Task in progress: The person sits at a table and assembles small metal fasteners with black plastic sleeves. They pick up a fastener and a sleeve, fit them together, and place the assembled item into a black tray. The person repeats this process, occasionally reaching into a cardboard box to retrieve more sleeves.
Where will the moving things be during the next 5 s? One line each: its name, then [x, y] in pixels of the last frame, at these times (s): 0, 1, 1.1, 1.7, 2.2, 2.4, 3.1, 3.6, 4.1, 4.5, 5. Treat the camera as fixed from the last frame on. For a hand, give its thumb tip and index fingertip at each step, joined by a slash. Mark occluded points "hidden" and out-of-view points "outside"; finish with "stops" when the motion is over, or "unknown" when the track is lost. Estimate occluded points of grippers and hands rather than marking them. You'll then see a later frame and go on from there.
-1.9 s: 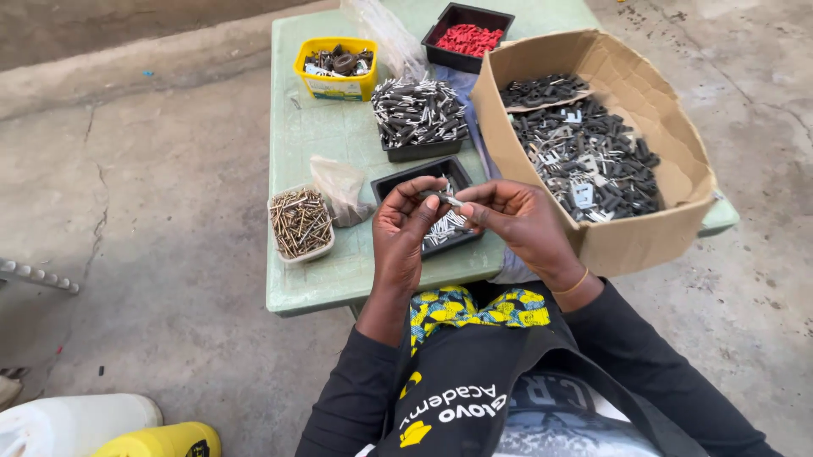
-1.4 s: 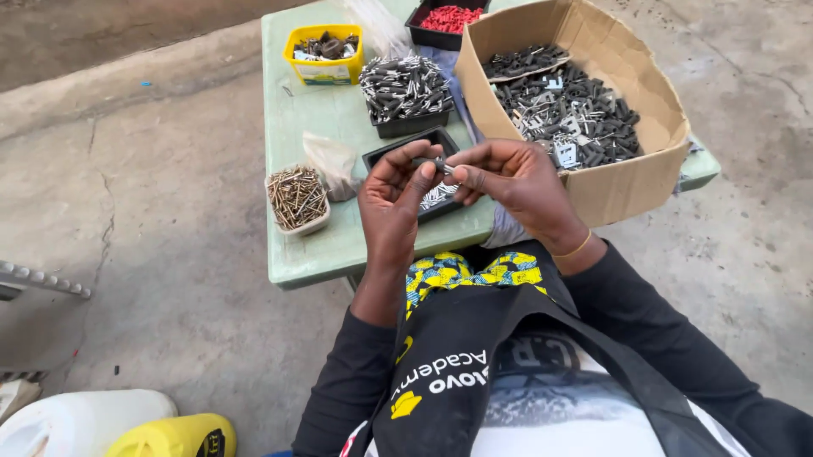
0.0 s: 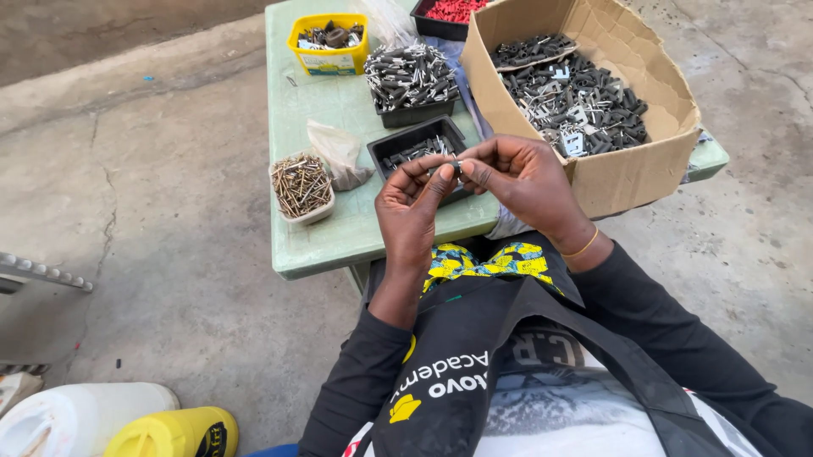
black plastic sleeve with metal pins: [451, 165] [475, 139] [473, 108] [379, 49] hidden hidden hidden hidden hidden hidden hidden
black plastic sleeve with metal pins: hidden hidden hidden hidden hidden hidden [400, 127] hidden hidden hidden [415, 153]
thin silver metal pin: hidden hidden hidden hidden hidden hidden hidden [397, 135] [378, 138] hidden hidden
left hand: [449, 168]/[442, 157] [478, 159]/[467, 145] [465, 152]/[460, 144] [409, 144]/[411, 136] [388, 149]/[387, 133] [412, 164]/[416, 144] [397, 139]/[390, 122] [401, 144]/[395, 125] [384, 138]/[381, 133] [407, 150]/[410, 144] [419, 158]/[416, 151]
right hand: [462, 163]/[461, 158] [491, 143]/[488, 129] [489, 114]/[486, 105] [386, 46]/[385, 44] [443, 58]/[441, 51] [463, 93]/[458, 75] [464, 142]/[460, 124] [452, 156]/[448, 142] [448, 163]/[450, 157] [442, 138]/[443, 137] [440, 140]/[441, 136]

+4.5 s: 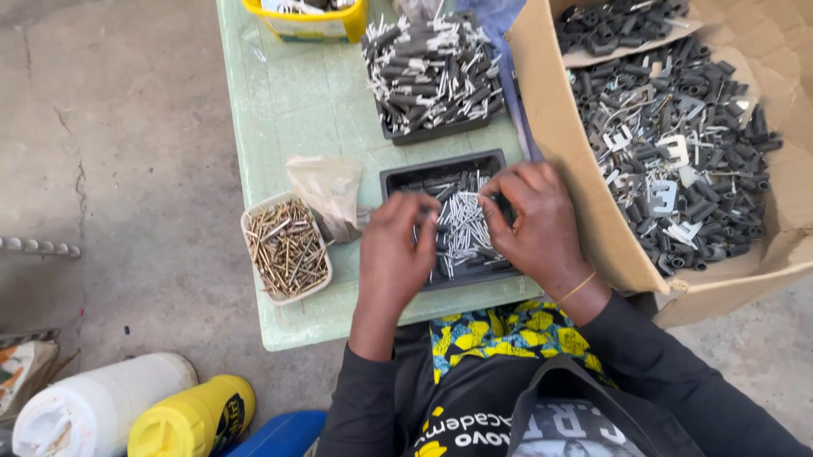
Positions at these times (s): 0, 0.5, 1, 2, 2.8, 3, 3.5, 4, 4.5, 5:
black plastic sleeve with metal pins: hidden [443, 217] [443, 206] [431, 198] [432, 196] [432, 195] [432, 195] [431, 194] [441, 199] [443, 202]
left hand: [433, 217]/[436, 210] [449, 225]/[445, 215] [454, 213]/[453, 203] [438, 199]/[442, 186] [436, 199]/[441, 189] [435, 201]/[442, 190] [434, 200]/[440, 187] [434, 200]/[438, 188] [443, 204]/[446, 195] [444, 207]/[445, 198]
right hand: [482, 197]/[484, 198] [481, 211]/[483, 208] [474, 209]/[470, 206] [456, 239]/[456, 229] [468, 232]/[467, 221] [467, 228]/[469, 224] [480, 211]/[473, 198] [465, 206]/[468, 202] [477, 202]/[481, 203] [476, 204]/[475, 199]

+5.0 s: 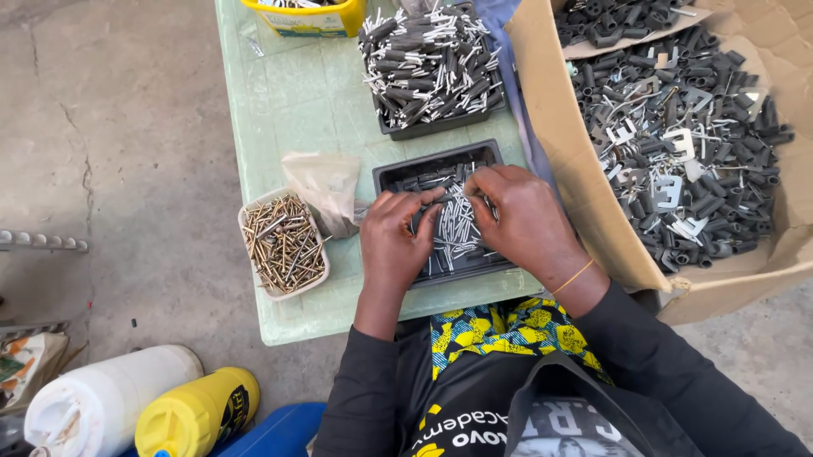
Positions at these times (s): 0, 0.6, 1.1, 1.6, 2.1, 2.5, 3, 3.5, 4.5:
left hand: [440, 205]/[441, 196] [443, 203]/[440, 191] [437, 197]/[434, 186] [428, 195]/[427, 182] [430, 195]/[430, 184] [440, 202]/[443, 192] [434, 199]/[434, 186] stops
right hand: [473, 201]/[472, 196] [459, 192]/[456, 174] [469, 196]/[473, 175] [450, 218]/[461, 204] [479, 196]/[478, 190] [490, 194]/[490, 193] [485, 193]/[483, 188] [441, 209]/[449, 205] [475, 186]/[474, 187]

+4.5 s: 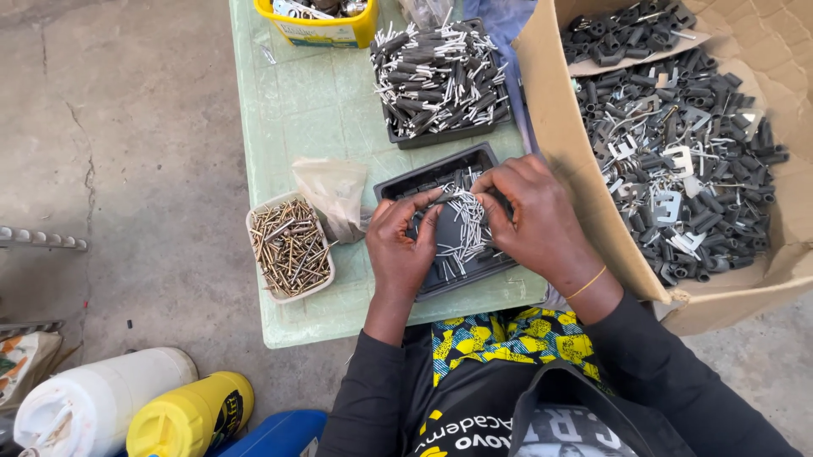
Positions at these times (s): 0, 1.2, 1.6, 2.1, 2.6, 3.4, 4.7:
black plastic sleeve with metal pins: [442, 198] [427, 194] [426, 195] [430, 194] [441, 196] [445, 206] [459, 201]
left hand: [439, 204]/[440, 191] [427, 198]/[422, 187] [426, 198]/[422, 186] [428, 200]/[425, 186] [441, 202]/[438, 186] [446, 208]/[447, 195] [453, 204]/[454, 189]
right hand: [481, 194]/[479, 195] [454, 213]/[456, 200] [452, 217]/[452, 207] [469, 181]/[466, 180] [467, 180]/[467, 170] [470, 195]/[469, 189] [479, 179]/[480, 188]

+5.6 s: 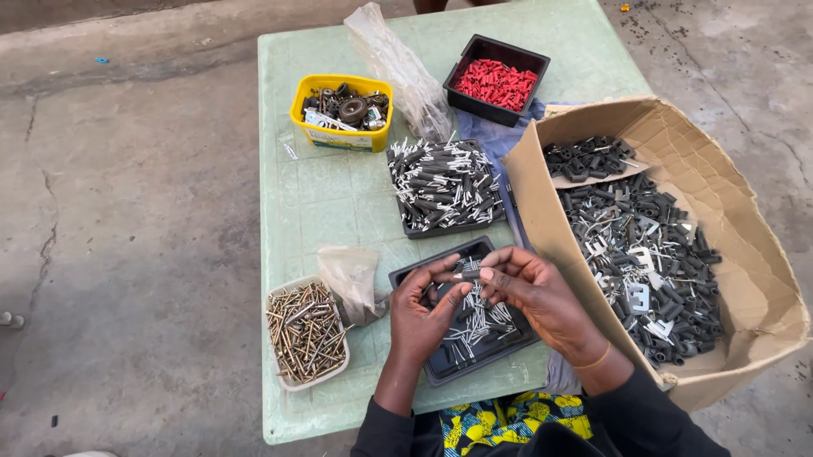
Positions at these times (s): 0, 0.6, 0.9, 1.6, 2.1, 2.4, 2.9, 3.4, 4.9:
black plastic sleeve with metal pins: [470, 274] [471, 182] [466, 184] hidden hidden hidden hidden hidden hidden
left hand: [468, 286]/[454, 254] [464, 281]/[458, 264] [464, 280]/[461, 263] [466, 280]/[464, 269] [487, 291]/[475, 261] [529, 298]/[513, 261] [696, 277]/[656, 238] [628, 208]/[632, 206] [649, 211]/[654, 197]
right hand: [485, 272]/[481, 264] [462, 184]/[477, 178] [453, 193]/[476, 174] [484, 268]/[494, 245] [491, 291]/[490, 296] [528, 299]/[514, 299] [745, 299]/[744, 294] outside [677, 196]/[676, 185]

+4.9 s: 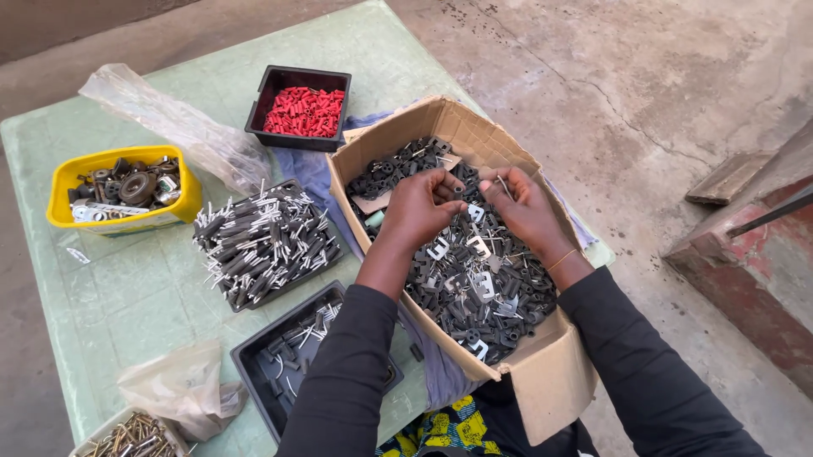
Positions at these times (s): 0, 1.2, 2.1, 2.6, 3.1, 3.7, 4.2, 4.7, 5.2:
black plastic sleeve: [452, 194] [444, 197] [436, 194] [433, 195] [432, 200] [437, 210] [426, 193] [436, 197] [441, 200]
left hand: [461, 208]/[461, 193] [447, 204]/[451, 192] [439, 199]/[444, 187] [438, 201]/[442, 193] [436, 205]/[439, 198] [443, 218]/[447, 210] [427, 198]/[431, 188] [437, 203]/[441, 190] [445, 209]/[452, 194]
right hand: [481, 185]/[480, 174] [497, 200]/[493, 196] [446, 231]/[449, 216] [483, 197]/[484, 191] [479, 201]/[478, 201] [470, 208]/[472, 209] [473, 204]/[464, 191] [445, 236]/[450, 226] [480, 179]/[483, 173]

